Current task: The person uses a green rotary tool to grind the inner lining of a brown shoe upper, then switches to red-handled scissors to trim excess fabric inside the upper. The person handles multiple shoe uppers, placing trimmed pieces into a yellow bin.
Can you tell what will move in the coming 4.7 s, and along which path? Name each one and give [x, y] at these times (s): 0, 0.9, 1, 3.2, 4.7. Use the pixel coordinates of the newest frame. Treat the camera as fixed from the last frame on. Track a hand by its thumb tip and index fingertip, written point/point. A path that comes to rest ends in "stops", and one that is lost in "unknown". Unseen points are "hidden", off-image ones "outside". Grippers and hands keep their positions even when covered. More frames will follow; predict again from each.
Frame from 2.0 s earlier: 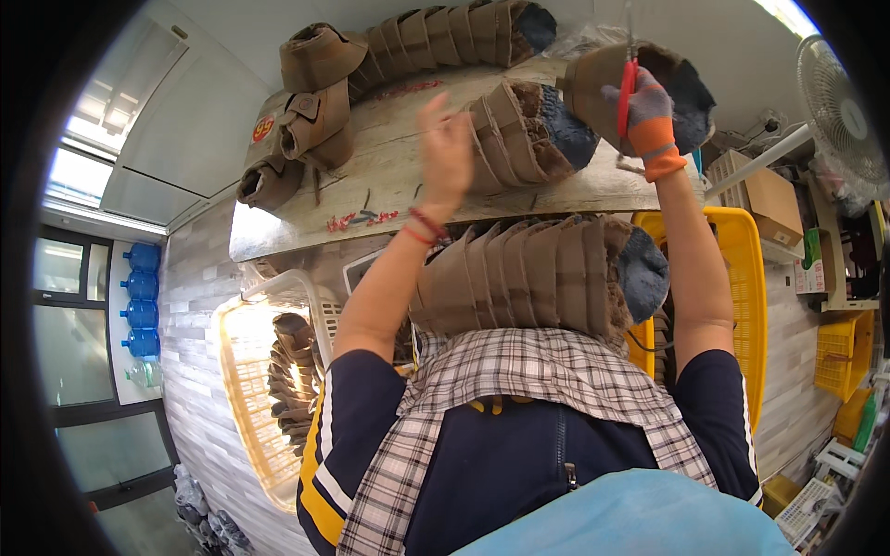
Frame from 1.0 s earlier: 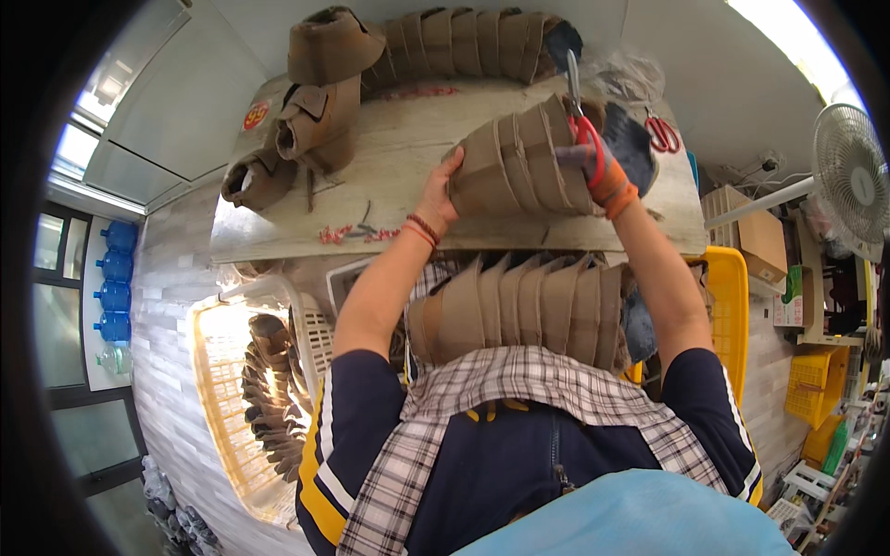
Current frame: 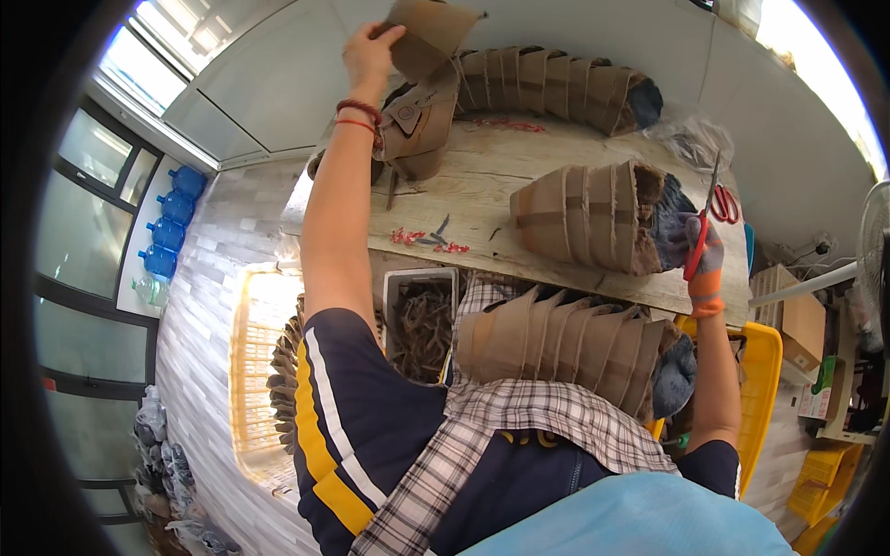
red-handled scissors: [705, 220] [665, 186] [661, 188] [678, 202] [638, 190]
nested stack of brown shoe uppers: [584, 215] [584, 215] [584, 215] [579, 214] [605, 270]
brown fur-lined shoe upper: [430, 35] [572, 146] [574, 148] [654, 237] hidden
brown fur-lined shoe upper: [420, 108] [420, 108] [420, 108] [420, 108] [565, 161]
left hand: [399, 34]/[395, 23] [495, 151]/[511, 141] [496, 154]/[512, 143] [618, 245]/[630, 230] [482, 166]/[506, 152]
right hand: [694, 220]/[684, 217] [675, 205]/[691, 178] [672, 206]/[690, 180] [653, 224]/[648, 207] [658, 207]/[672, 180]

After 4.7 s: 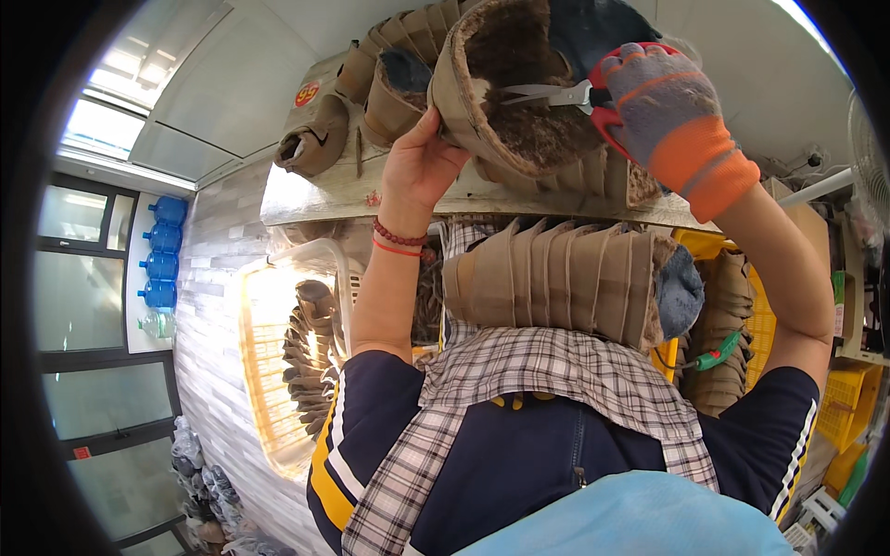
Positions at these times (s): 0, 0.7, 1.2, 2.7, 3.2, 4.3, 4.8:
red-handled scissors: [587, 95] [617, 94] [766, 178] [713, 132] [672, 135] [661, 137] [604, 143]
nested stack of brown shoe uppers: [570, 181] [570, 181] [570, 181] [544, 135] [552, 145] [602, 198] [602, 198]
brown fur-lined shoe upper: [512, 86] [525, 92] [706, 134] [667, 164] [632, 175] hidden hidden
brown fur-lined shoe upper: [394, 101] [394, 101] [394, 101] [394, 101] [394, 101] [435, 98] [513, 122]
left hand: [426, 108]/[448, 89] [439, 110]/[461, 92] [658, 142]/[664, 114] [626, 163]/[627, 147] [624, 178]/[633, 157] [365, 155]/[370, 128] [428, 145]/[442, 129]
right hand: [613, 107]/[621, 78] [634, 113]/[646, 84] [719, 175]/[730, 141] [696, 141]/[691, 141] [641, 161]/[633, 144] [665, 151]/[673, 126] [624, 156]/[637, 127]

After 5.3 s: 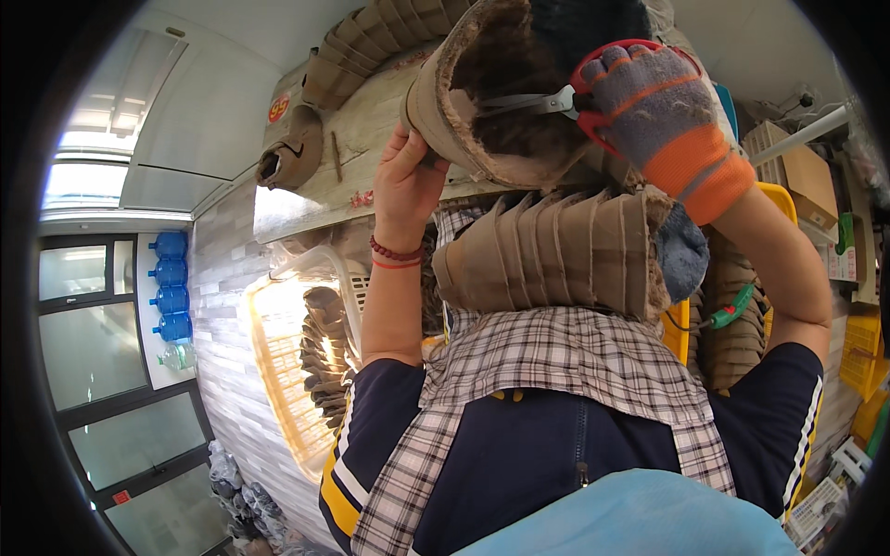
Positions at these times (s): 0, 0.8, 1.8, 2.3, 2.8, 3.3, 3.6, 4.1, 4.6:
red-handled scissors: [570, 101] [654, 67] [656, 59] [700, 111] [743, 106] [569, 74] [563, 87] [560, 83] [560, 79]
nested stack of brown shoe uppers: [598, 167] [598, 167] [541, 115] [560, 122] stops
brown fur-lined shoe upper: [495, 95] [502, 85] [640, 101] [658, 115] [658, 115] hidden hidden hidden hidden
brown fur-lined shoe upper: [291, 153] [291, 153] [291, 153] [274, 163] [273, 132] [447, 81] [489, 88] [500, 91] [506, 91]
left hand: [412, 129]/[426, 110] [415, 120]/[430, 101] [591, 67]/[572, 50] [300, 145]/[281, 137] [247, 171]/[247, 167] [363, 142]/[380, 122] [401, 137]/[415, 114] [414, 137]/[429, 111] [424, 136]/[440, 111]
right hand: [597, 113]/[602, 77] [662, 95]/[669, 56] [628, 86]/[627, 74] [701, 117]/[678, 109] [734, 112]/[719, 97] [608, 85]/[603, 43] [599, 94]/[592, 58] [599, 88]/[597, 55] [611, 82]/[599, 52]

